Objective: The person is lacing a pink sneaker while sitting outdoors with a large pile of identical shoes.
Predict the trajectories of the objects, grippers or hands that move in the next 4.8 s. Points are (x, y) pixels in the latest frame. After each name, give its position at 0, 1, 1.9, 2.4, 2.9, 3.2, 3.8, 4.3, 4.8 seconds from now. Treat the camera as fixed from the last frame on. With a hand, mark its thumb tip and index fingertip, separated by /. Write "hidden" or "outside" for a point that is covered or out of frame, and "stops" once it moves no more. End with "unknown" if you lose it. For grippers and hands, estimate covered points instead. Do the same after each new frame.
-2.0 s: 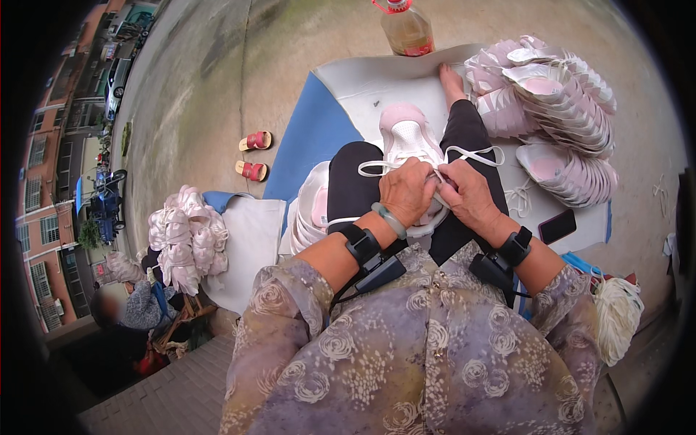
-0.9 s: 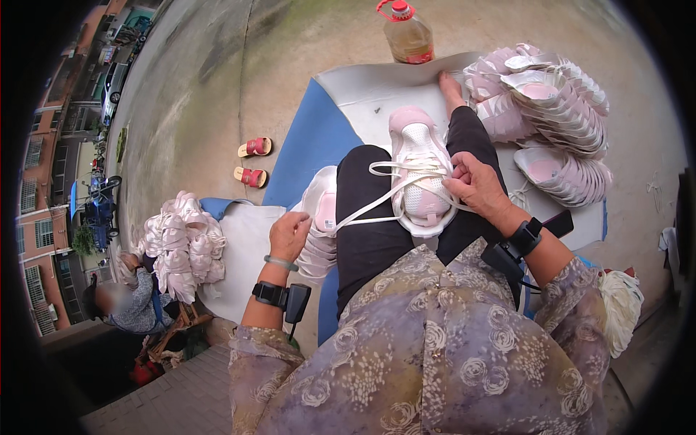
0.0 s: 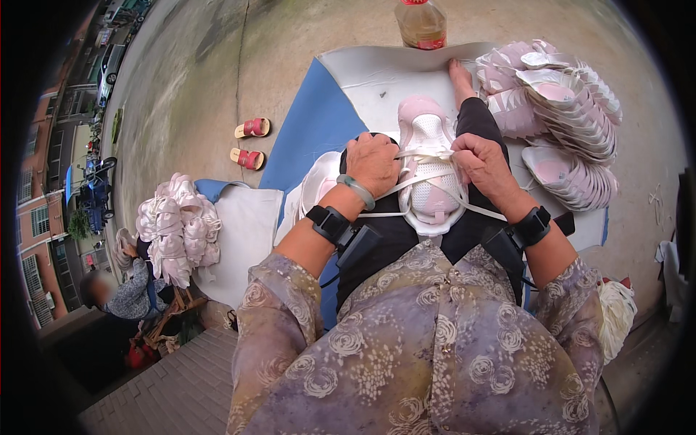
white shoelace: (427, 165) (432, 168) (431, 170) (433, 172) (433, 172) (438, 177) (450, 174) (481, 164) (494, 184)
left hand: (395, 161)/(392, 161) (397, 169)/(394, 164) (380, 183)/(367, 191) (356, 198)/(344, 210) (375, 194)/(370, 206) (427, 216)/(420, 223) (430, 171)/(428, 168) (473, 186)/(475, 180) (480, 188)/(481, 185)
right hand: (457, 156)/(455, 159) (498, 179)/(502, 192) (569, 196)/(569, 208) (576, 195)/(575, 206) (540, 209)/(545, 218) (503, 193)/(498, 188) (628, 131)/(613, 112) (639, 173)/(630, 156) (518, 190)/(506, 172)

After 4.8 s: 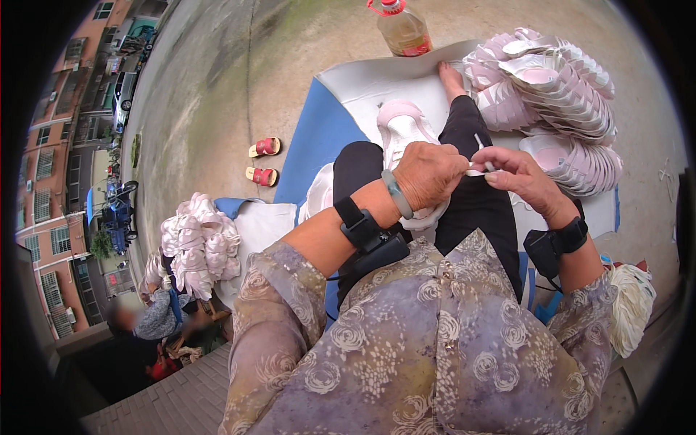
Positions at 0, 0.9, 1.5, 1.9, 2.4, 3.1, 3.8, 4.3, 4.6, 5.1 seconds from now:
white shoelace: (471, 171) (444, 165) (409, 165) (406, 166) (409, 164) (416, 158) stops
left hand: (458, 177)/(459, 173) (438, 162)/(428, 178) (251, 120)/(264, 127) (193, 179)/(200, 181) (255, 160)/(260, 157) (413, 180)/(410, 181) (408, 182)/(403, 184) (408, 185)/(406, 184) (415, 184)/(412, 183) (413, 181)/(409, 181)
right hand: (494, 173)/(483, 158) (513, 184)/(503, 170) (609, 146)/(600, 128) (642, 180)/(637, 166) (561, 153)/(557, 152) (471, 156)/(468, 159) (437, 182)/(433, 170) (436, 184)/(431, 171) (432, 179)/(429, 171) (434, 178)/(429, 170)

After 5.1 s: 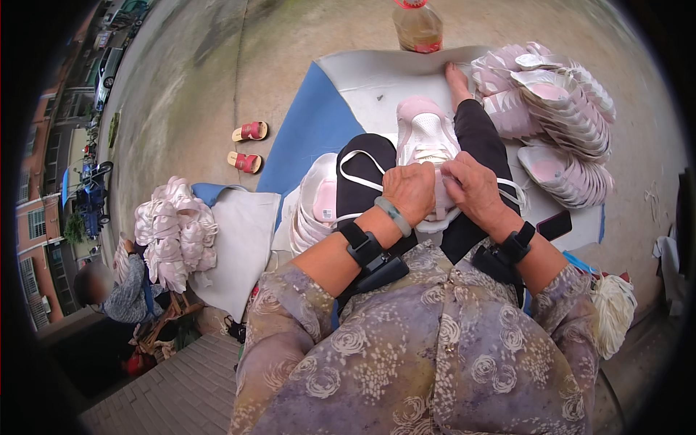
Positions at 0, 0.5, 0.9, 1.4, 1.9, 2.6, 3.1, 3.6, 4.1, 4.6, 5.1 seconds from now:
left hand: (428, 181)/(423, 181) (430, 180)/(426, 176) (417, 179)/(413, 173) (401, 178)/(403, 164) (424, 180)/(430, 165) (420, 182)/(422, 170) (419, 184)/(420, 178) (416, 177)/(416, 164) (398, 168)/(398, 158) (411, 179)/(412, 176) (419, 185)/(421, 179)
right hand: (451, 180)/(447, 172) (451, 176)/(451, 172) (531, 205)/(534, 204) (456, 179)/(466, 178) (548, 206)/(556, 210) (522, 192)/(524, 189) (469, 188)/(466, 175) (482, 178)/(487, 185) (509, 192)/(513, 204) (483, 152)/(482, 153) (454, 192)/(455, 189)

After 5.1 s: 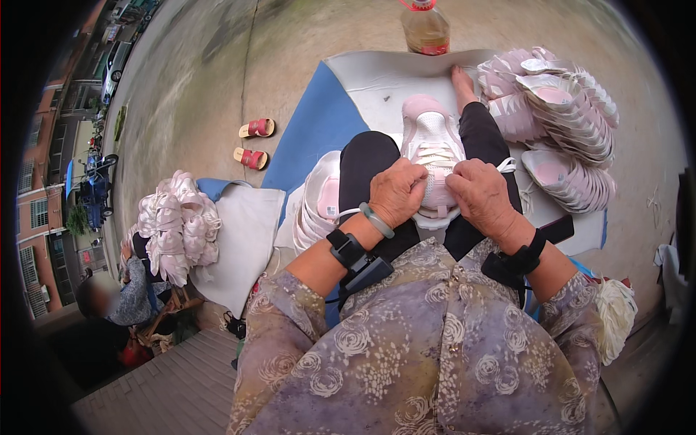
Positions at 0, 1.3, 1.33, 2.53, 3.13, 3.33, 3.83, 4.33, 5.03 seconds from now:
left hand: (422, 183)/(424, 176) (416, 183)/(424, 174) (416, 183)/(425, 174) (319, 171)/(316, 171) (394, 180)/(399, 169) (359, 176)/(359, 175) (338, 191)/(338, 187) (256, 184)/(254, 184) (402, 174)/(405, 186)
right hand: (456, 189)/(457, 186) (455, 182)/(455, 176) (453, 182)/(454, 175) (471, 168)/(471, 160) (468, 177)/(476, 171) (473, 182)/(479, 174) (500, 178)/(501, 177) (607, 178)/(607, 169) (477, 170)/(473, 176)

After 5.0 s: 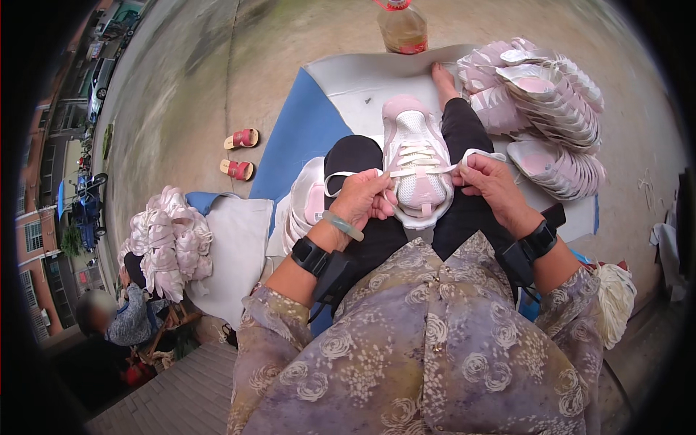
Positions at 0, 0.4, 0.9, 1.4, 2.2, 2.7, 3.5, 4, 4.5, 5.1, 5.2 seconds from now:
left hand: (385, 175)/(390, 187) (379, 175)/(384, 176) (383, 173)/(386, 182) (389, 172)/(390, 173) (391, 162)/(391, 158) (393, 164)/(391, 156) (409, 192)/(394, 172) (399, 184)/(399, 171) (401, 188)/(400, 171) (399, 173)/(397, 164) (398, 167)/(397, 157)
right hand: (461, 166)/(457, 172) (453, 168)/(452, 170) (450, 164)/(452, 165) (447, 171)/(459, 172) (423, 187)/(413, 170) (424, 188)/(414, 168) (419, 187)/(416, 180) (407, 180)/(411, 175) (451, 203)/(459, 203) (508, 226)/(511, 214) (494, 212)/(497, 197)

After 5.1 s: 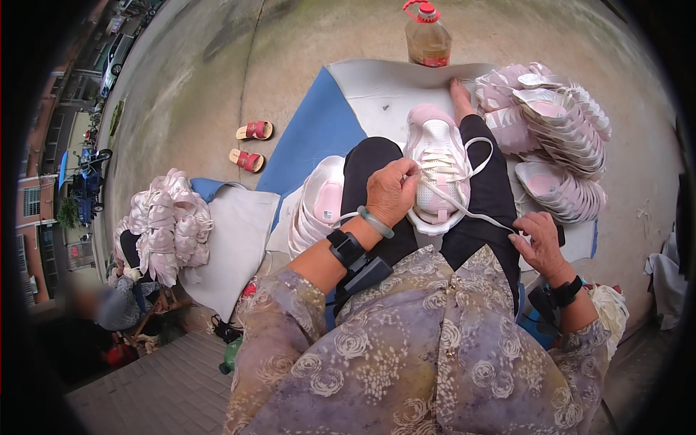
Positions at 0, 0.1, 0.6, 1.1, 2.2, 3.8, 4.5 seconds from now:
white shoelace: (439, 172) (440, 172) (437, 171) (437, 174) (454, 169) (436, 169) (434, 173)
left hand: (416, 177)/(415, 169) (415, 172)/(415, 163) (413, 164)/(419, 162) (416, 162)/(421, 160) (449, 187)/(450, 180) (409, 195)/(401, 192) (367, 240)/(359, 243)
right hand: (514, 239)/(518, 228) (502, 224)/(507, 210) (470, 219)/(472, 205) (500, 239)/(502, 237) (457, 194)/(461, 183) (459, 191)/(470, 161) (458, 199)/(468, 163)

